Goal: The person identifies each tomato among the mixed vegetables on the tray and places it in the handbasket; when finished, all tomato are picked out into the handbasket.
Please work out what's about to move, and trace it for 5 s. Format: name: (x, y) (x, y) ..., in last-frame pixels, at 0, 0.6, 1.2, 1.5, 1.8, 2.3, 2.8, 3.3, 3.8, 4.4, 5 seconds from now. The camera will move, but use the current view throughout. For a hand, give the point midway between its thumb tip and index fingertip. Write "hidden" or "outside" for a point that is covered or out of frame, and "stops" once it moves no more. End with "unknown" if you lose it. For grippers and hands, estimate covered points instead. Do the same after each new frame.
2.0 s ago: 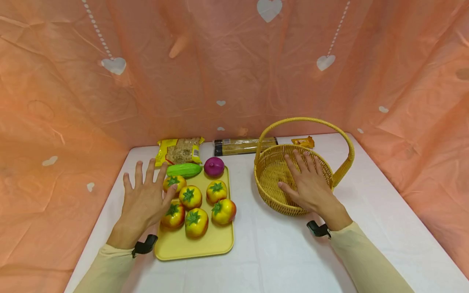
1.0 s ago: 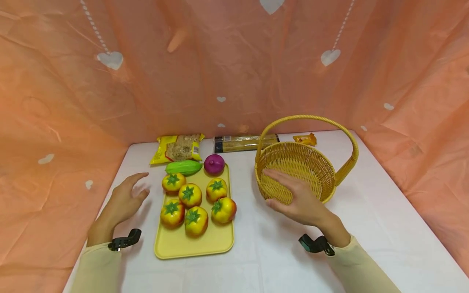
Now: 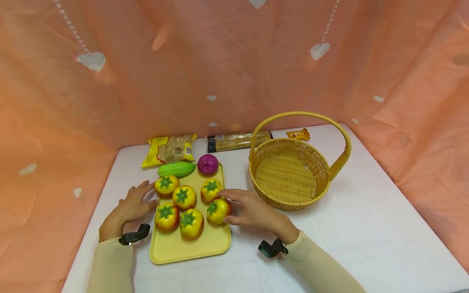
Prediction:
yellow-red tomato: (219, 212) (218, 213) (217, 215) (224, 210) (264, 182) (276, 163) (266, 165) (264, 175) (256, 171) stops
right hand: (218, 208) (216, 211) (216, 213) (224, 209) (264, 183) (280, 164) (267, 166) (264, 175) (262, 164) (218, 172) (203, 186)

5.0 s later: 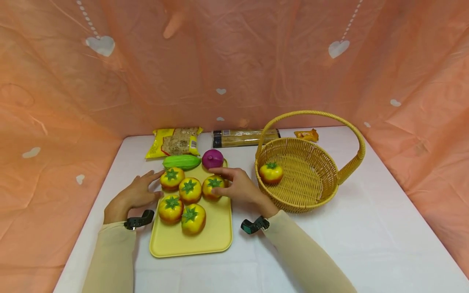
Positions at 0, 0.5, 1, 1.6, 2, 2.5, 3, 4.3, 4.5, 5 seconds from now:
yellow-red tomato: (213, 187) (213, 194) (215, 196) (262, 198) (292, 180) (277, 180) (272, 180) (266, 178) stops
right hand: (208, 181) (213, 192) (214, 195) (264, 195) (294, 179) (277, 179) (272, 179) (254, 186) (232, 193) (191, 207)

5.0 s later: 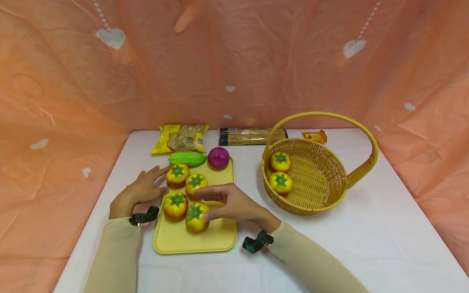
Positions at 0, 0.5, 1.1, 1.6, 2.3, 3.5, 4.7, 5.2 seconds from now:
yellow-red tomato: (197, 217) (198, 218) (193, 220) (211, 218) (285, 191) (286, 186) hidden (289, 188)
right hand: (196, 205) (192, 216) (192, 217) (212, 215) (288, 191) (286, 186) (259, 173) (205, 176)

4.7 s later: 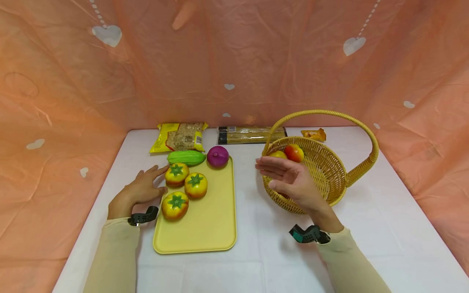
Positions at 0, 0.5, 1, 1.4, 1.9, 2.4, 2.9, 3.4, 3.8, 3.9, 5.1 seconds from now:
yellow-red tomato: (196, 185) (196, 185) (196, 186) (198, 186) (225, 180) (275, 164) (282, 177) (281, 186) stops
right hand: (259, 172) (204, 176) (191, 180) (191, 184) (224, 178) (275, 162) (280, 175) (263, 175) (217, 185) (212, 185) (173, 205)

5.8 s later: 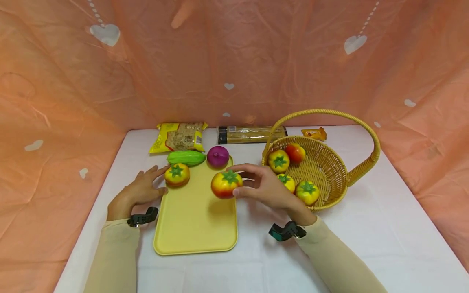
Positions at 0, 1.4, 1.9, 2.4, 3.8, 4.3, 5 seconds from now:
yellow-red tomato: (226, 184) (291, 155) stops
yellow-red tomato: (177, 175) (177, 175) (177, 175) (177, 175) (175, 175) (175, 178) (223, 186)
right hand: (227, 181) (276, 160) (245, 162) (199, 161) (176, 171) (175, 176) (226, 184)

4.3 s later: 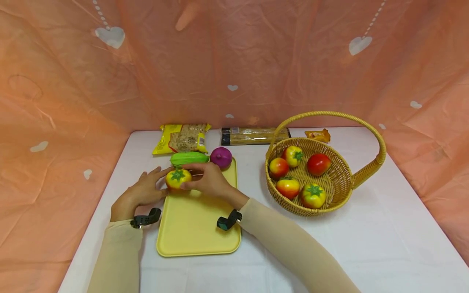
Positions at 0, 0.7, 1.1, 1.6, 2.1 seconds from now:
yellow-red tomato: (178, 179) (226, 188) (281, 184) (304, 192) (296, 188)
right hand: (179, 177) (229, 185) (283, 182) (305, 188) (297, 188)

